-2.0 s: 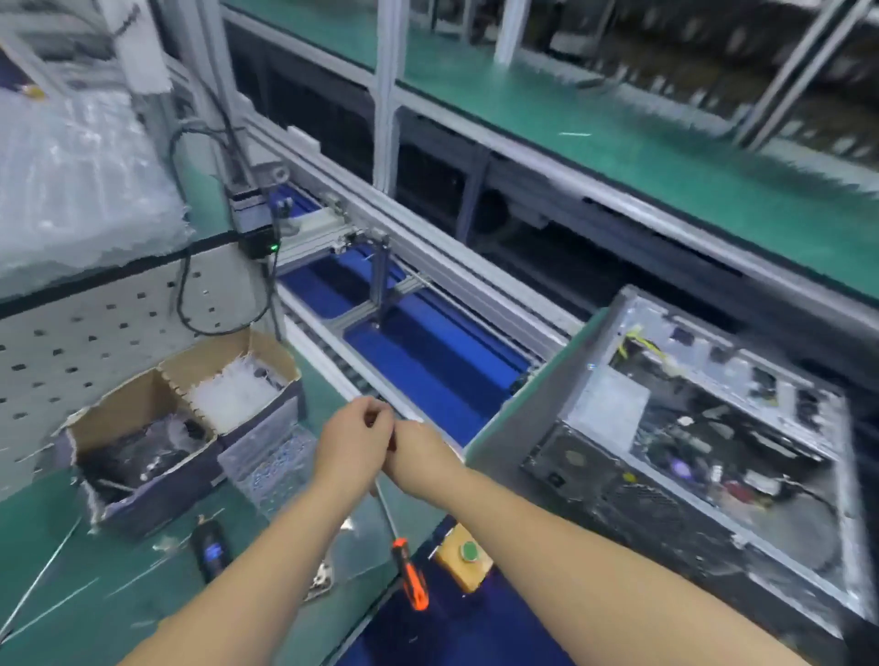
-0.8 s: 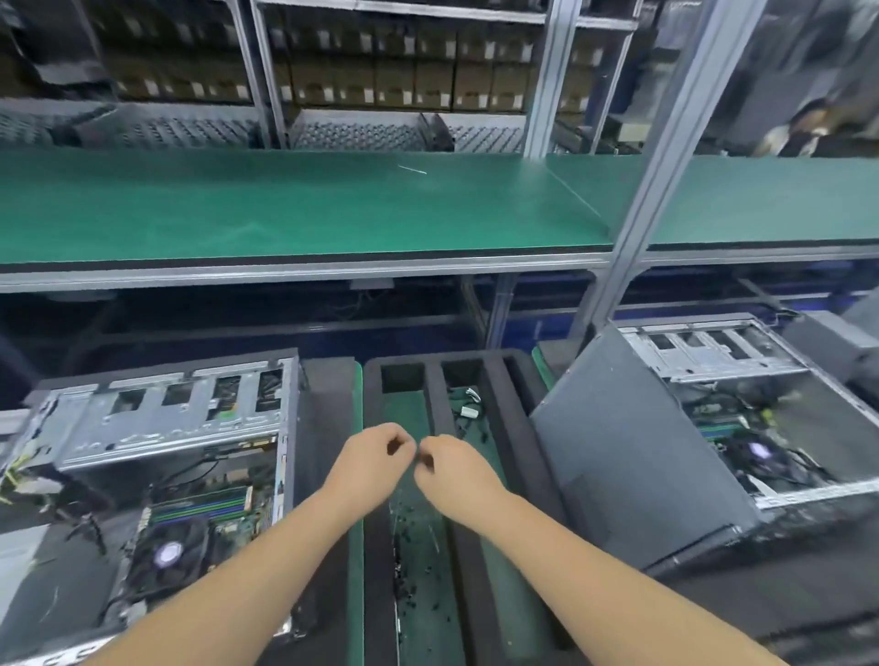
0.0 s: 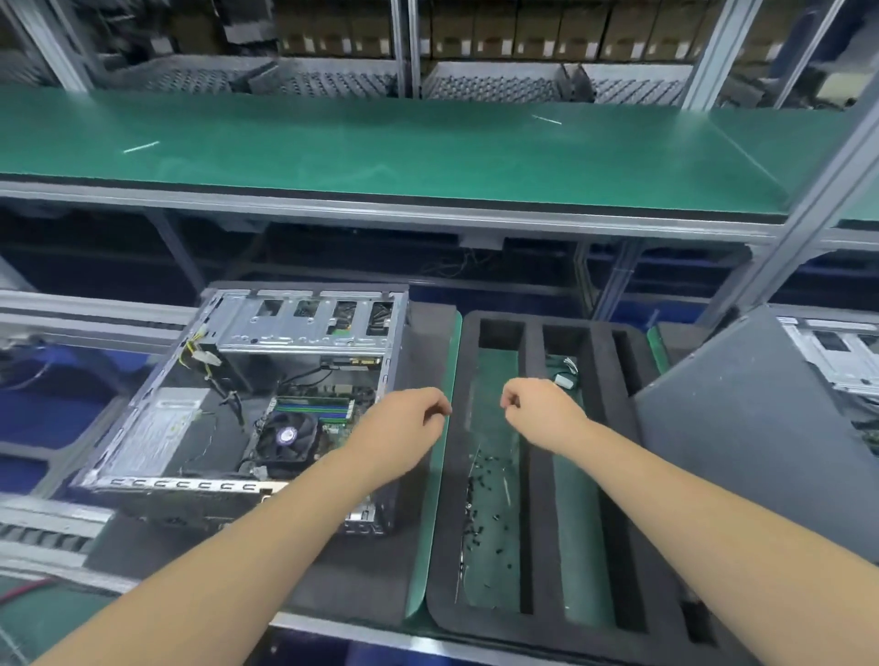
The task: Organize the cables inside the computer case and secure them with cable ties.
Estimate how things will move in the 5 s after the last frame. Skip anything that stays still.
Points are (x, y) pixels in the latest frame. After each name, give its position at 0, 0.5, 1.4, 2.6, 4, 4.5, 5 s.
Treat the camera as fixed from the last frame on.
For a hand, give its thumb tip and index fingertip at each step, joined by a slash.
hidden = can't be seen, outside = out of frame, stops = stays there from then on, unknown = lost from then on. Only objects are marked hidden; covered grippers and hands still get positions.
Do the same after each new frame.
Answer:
yellow and black power supply wires: (207, 365) (207, 365) (210, 360) (224, 362) stops
left hand: (434, 412)/(448, 413) (358, 412)/(366, 402) (285, 382)/(305, 377) (328, 362)/(331, 361) (332, 375)/(331, 373) unknown
right hand: (517, 406)/(506, 411) (382, 401)/(381, 408) (334, 397)/(337, 353) (348, 386)/(348, 357) (341, 387)/(347, 359) stops

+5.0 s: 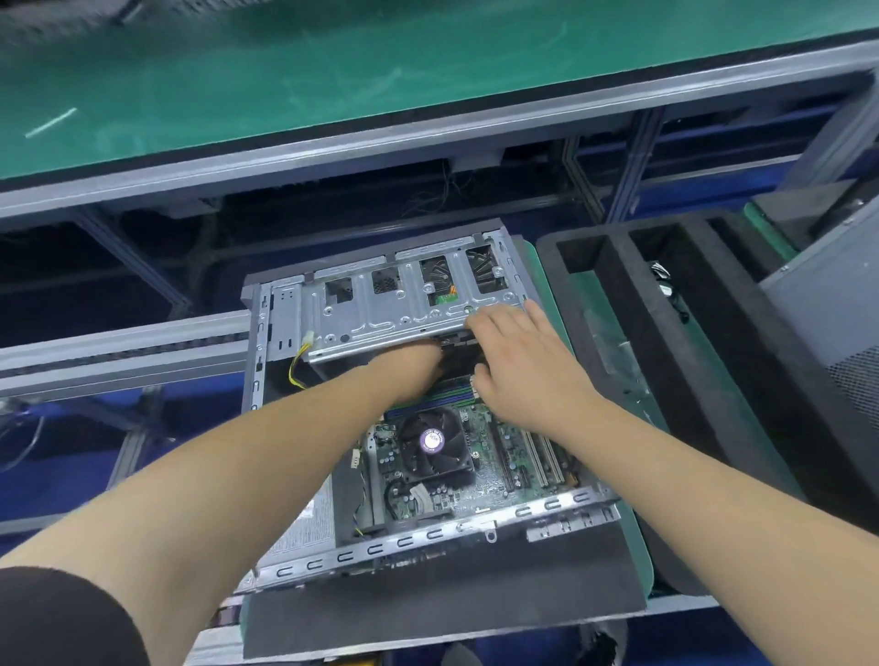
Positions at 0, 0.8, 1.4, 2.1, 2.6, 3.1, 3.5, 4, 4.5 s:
yellow and black power supply wires: (298, 368) (409, 363) (385, 379) (413, 371) (424, 362) stops
left hand: (435, 359)/(430, 364) (362, 400)/(371, 395) (310, 361)/(285, 350) (398, 377)/(401, 380) (428, 370)/(416, 377) (430, 367)/(422, 379) (422, 370)/(413, 380) (418, 370)/(413, 382) (405, 374)/(401, 383)

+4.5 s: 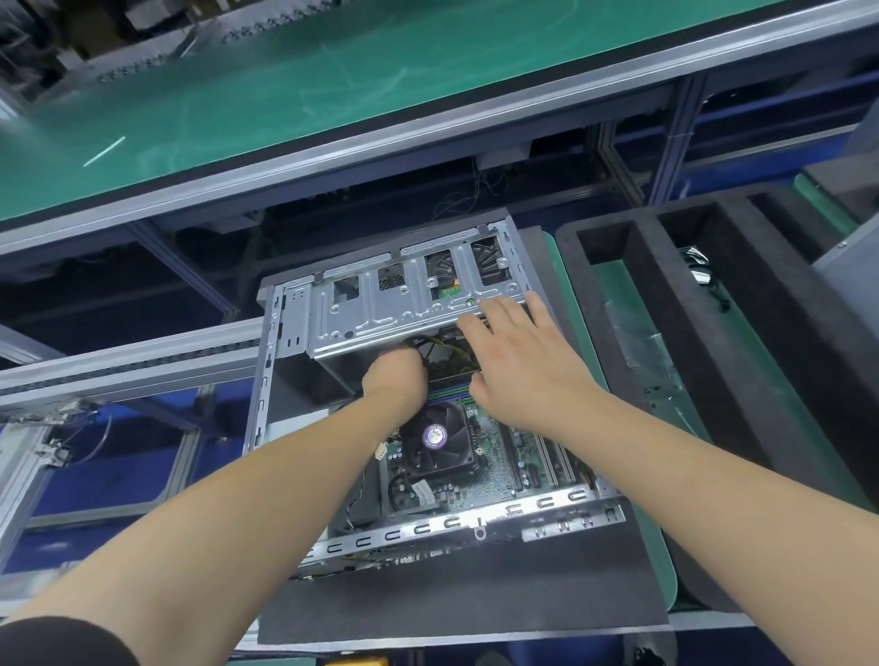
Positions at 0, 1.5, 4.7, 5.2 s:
left hand: (415, 369)/(412, 378) (423, 359)/(423, 363) unknown

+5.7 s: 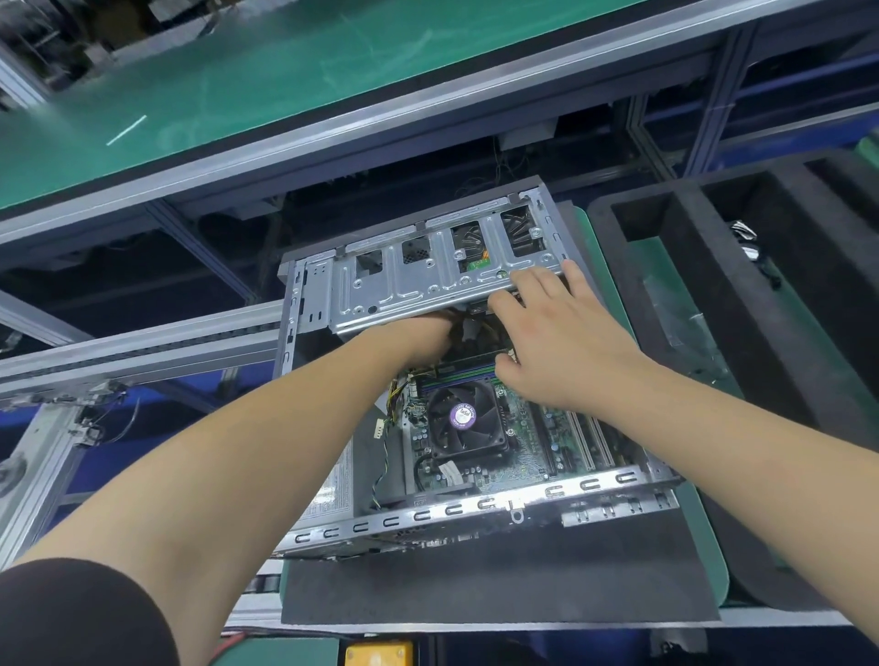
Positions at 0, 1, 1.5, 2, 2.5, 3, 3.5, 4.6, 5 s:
black cable bundle with white tag: (747, 247) (747, 247) (747, 247) (747, 247) (747, 247) (747, 247) (740, 243) (859, 157) (848, 100)
yellow and black power supply wires: (464, 335) hidden hidden (457, 331) (464, 327) (446, 347) stops
right hand: (501, 353)/(500, 305) (501, 354)/(500, 305) (500, 353)/(499, 306) (498, 352)/(498, 306) (518, 324)/(508, 307) (771, 256)/(762, 264) (750, 273)/(754, 252) outside outside

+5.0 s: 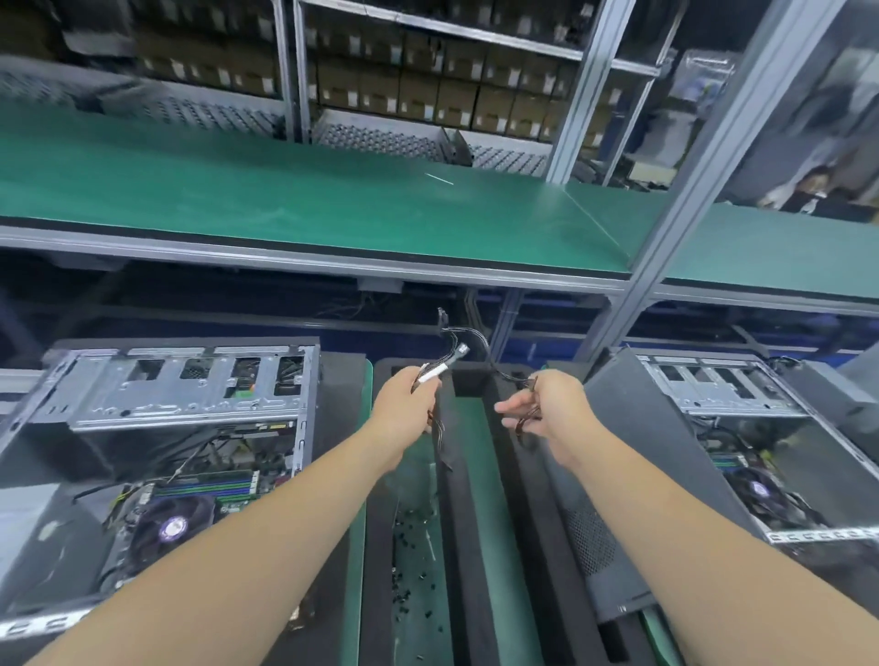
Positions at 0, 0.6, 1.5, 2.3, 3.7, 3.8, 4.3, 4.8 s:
black cable bundle with white tag: (464, 357) (490, 395) (479, 361) (543, 428) (487, 382) (480, 385) (463, 394) (443, 386)
left hand: (429, 384)/(436, 390) (463, 373)/(461, 392) (423, 380)/(442, 331) (339, 369)/(365, 355) (457, 375)/(469, 384) (448, 371)/(463, 380) (424, 408)/(439, 416) (423, 367)/(461, 400)
right hand: (525, 398)/(510, 390) (489, 402)/(476, 405) (514, 344)/(514, 366) (520, 365)/(525, 387) (520, 419)/(540, 424) (523, 438)/(542, 440) (526, 388)/(523, 389) (474, 330)/(459, 337)

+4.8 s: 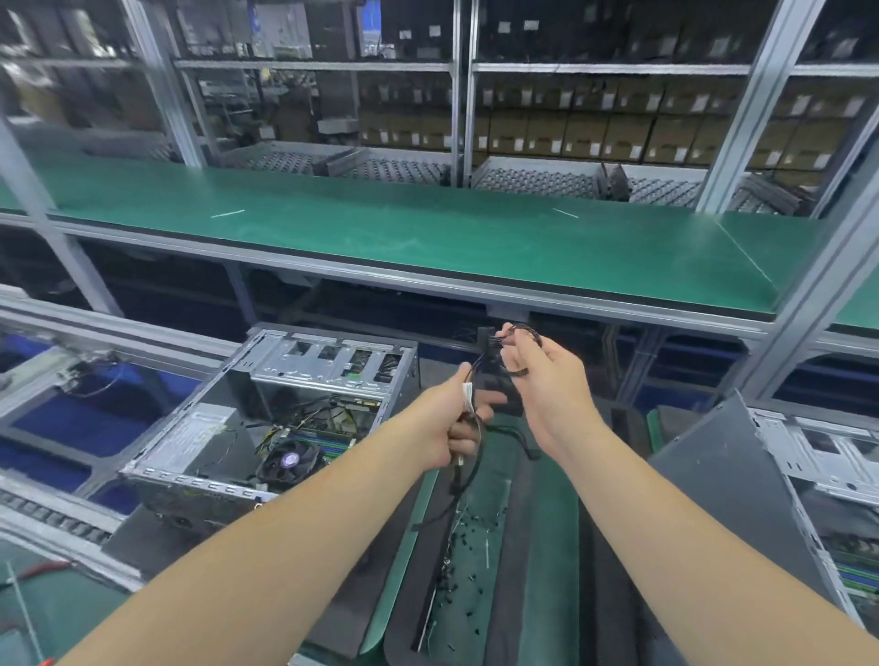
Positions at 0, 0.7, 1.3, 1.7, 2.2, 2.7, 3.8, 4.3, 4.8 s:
black cable bundle with white tag: (481, 384) (394, 416) (301, 359) (265, 332) (303, 375) (336, 433) hidden hidden hidden
left hand: (470, 368)/(502, 403) (390, 395)/(391, 393) (305, 363)/(291, 332) (254, 353)/(246, 336) (299, 337)/(306, 342) (354, 415)/(345, 425) (360, 412)/(367, 415) stops
right hand: (511, 339)/(497, 343) (439, 408)/(410, 384) (296, 331)/(285, 351) (278, 300)/(271, 305) (317, 355)/(309, 354) (360, 421)/(347, 427) (369, 416)/(351, 417) stops

